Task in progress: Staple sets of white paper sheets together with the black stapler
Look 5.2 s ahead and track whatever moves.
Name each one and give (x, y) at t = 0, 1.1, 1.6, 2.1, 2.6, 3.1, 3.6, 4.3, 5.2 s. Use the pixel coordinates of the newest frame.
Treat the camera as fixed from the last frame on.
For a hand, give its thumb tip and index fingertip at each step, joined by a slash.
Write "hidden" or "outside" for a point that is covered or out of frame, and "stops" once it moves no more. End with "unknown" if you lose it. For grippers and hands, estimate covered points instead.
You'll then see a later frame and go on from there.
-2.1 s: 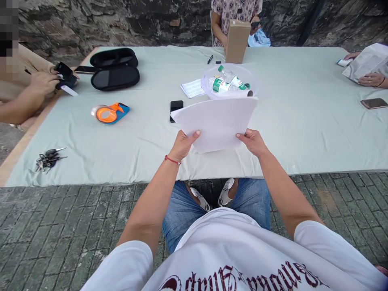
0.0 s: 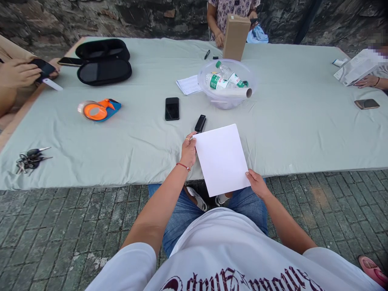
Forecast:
stack of white paper sheets: (222, 159) (221, 131) (218, 135) (213, 129) (222, 143) (223, 144) (225, 145) (224, 141) (221, 160)
left hand: (197, 137)/(195, 133) (203, 136)/(201, 140) (196, 131)/(198, 131) (172, 125)/(175, 121) (193, 145)/(192, 143) (200, 148)/(200, 140) (204, 150)/(202, 141) (203, 143)/(203, 140) (206, 161)/(207, 155)
right hand: (246, 173)/(241, 172) (249, 127)/(255, 95) (245, 134)/(237, 118) (251, 148)/(247, 146) (255, 127)/(249, 123) (246, 148)/(244, 140) (244, 148)/(244, 140) (243, 146)/(242, 138) (261, 157)/(249, 155)

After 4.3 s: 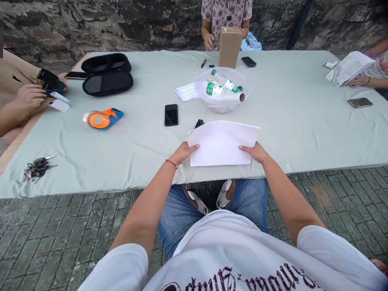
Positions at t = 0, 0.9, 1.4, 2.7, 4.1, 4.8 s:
stack of white paper sheets: (221, 144) (219, 162) (216, 162) (215, 164) (214, 170) (214, 169)
left hand: (201, 146)/(201, 144) (205, 163)/(206, 158) (198, 149)/(199, 150) (200, 145)/(203, 148) stops
right hand: (240, 148)/(239, 141) (257, 158)/(247, 157) (231, 156)/(228, 160) (227, 136)/(223, 140) (200, 142)/(201, 148) (204, 143)/(204, 148)

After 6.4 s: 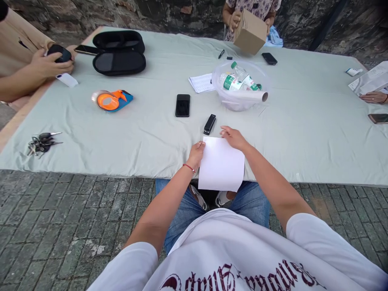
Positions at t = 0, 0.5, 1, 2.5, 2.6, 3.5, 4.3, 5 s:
stack of white paper sheets: (222, 163) (219, 165) (222, 160) (224, 151) (225, 151) (230, 129) (226, 164) (224, 166)
left hand: (207, 142)/(206, 146) (202, 142)/(202, 146) (201, 140)/(201, 144) (208, 143)/(208, 146) (208, 143)/(208, 145) (209, 152)/(212, 144) (206, 152)/(208, 155) (209, 146)/(208, 149)
right hand: (222, 135)/(218, 132) (240, 144)/(239, 145) (239, 143)/(236, 144) unknown

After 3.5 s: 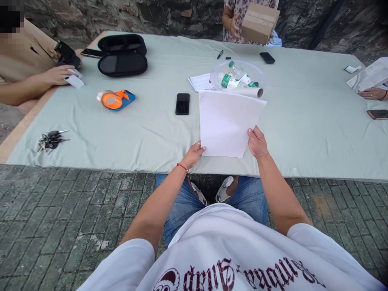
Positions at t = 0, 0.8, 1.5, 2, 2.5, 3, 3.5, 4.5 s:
stack of white paper sheets: (227, 124) (224, 158) (222, 161) (222, 161) (221, 161) (220, 160) (220, 161) (211, 160)
left hand: (208, 147)/(210, 140) (204, 147)/(206, 150) (207, 141)/(207, 145) (210, 140)/(205, 146) (209, 137)/(208, 140) (208, 138)/(207, 141) (207, 140)/(208, 142) (205, 134)/(205, 134)
right hand: (250, 129)/(244, 121) (240, 152)/(237, 151) (242, 145)/(240, 145) (223, 132)/(218, 132) (223, 138)/(223, 138) (223, 138)/(224, 139) (223, 134)/(223, 136) (205, 120)/(211, 122)

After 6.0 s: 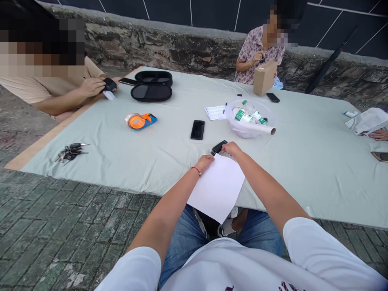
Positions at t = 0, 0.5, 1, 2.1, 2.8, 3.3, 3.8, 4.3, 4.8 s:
stack of white paper sheets: (218, 187) (218, 188) (219, 187) (221, 188) hidden hidden (224, 184) (227, 180) (233, 173)
black stapler: (219, 148) (220, 150) (221, 148) (221, 149) (221, 149) (220, 148) (228, 140) stops
right hand: (220, 146)/(222, 150) (218, 145)/(221, 145) (219, 146)/(221, 143) (219, 147)/(221, 143) (220, 146)/(223, 139) (220, 146)/(221, 141) (237, 133)/(235, 136) (241, 173)/(238, 173) (250, 170)/(246, 170)

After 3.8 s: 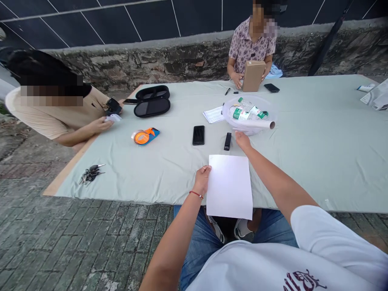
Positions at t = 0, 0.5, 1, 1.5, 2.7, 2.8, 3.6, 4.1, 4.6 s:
stack of white paper sheets: (230, 186) (233, 181) (238, 173) (235, 171) (248, 174) (251, 175) (244, 178) (241, 179) (244, 183)
left hand: (213, 166)/(213, 168) (212, 163)/(212, 165) (223, 173)/(225, 173) (224, 172)/(223, 172) (226, 177)/(224, 174) (224, 174)/(225, 173) (226, 177)/(224, 170) (220, 175)/(210, 162) (220, 177)/(223, 181)
right hand: (237, 132)/(236, 135) (246, 172)/(244, 172) (255, 168)/(251, 168) (252, 169)/(250, 168) (272, 172)/(273, 173) (275, 173)/(276, 173) (260, 175)/(259, 172) (258, 175)/(261, 174) (264, 178)/(264, 176)

